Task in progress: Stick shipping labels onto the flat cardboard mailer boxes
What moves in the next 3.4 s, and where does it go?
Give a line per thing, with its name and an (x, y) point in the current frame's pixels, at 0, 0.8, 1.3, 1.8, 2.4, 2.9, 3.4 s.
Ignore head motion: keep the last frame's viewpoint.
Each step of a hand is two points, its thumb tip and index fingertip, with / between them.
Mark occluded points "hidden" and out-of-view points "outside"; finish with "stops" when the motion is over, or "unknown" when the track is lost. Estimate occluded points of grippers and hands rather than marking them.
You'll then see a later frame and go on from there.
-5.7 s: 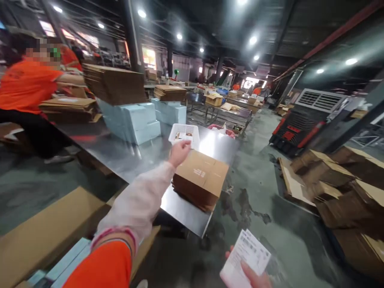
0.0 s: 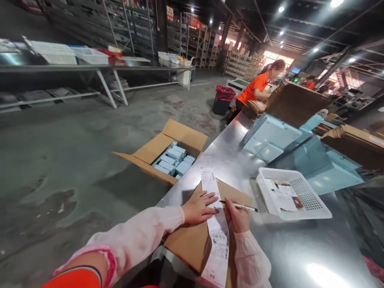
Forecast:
black and white pen: (240, 206) (233, 210) stops
right hand: (225, 197)/(224, 203) (222, 200)/(220, 209) (223, 200)/(221, 210) (223, 200)/(223, 211) stops

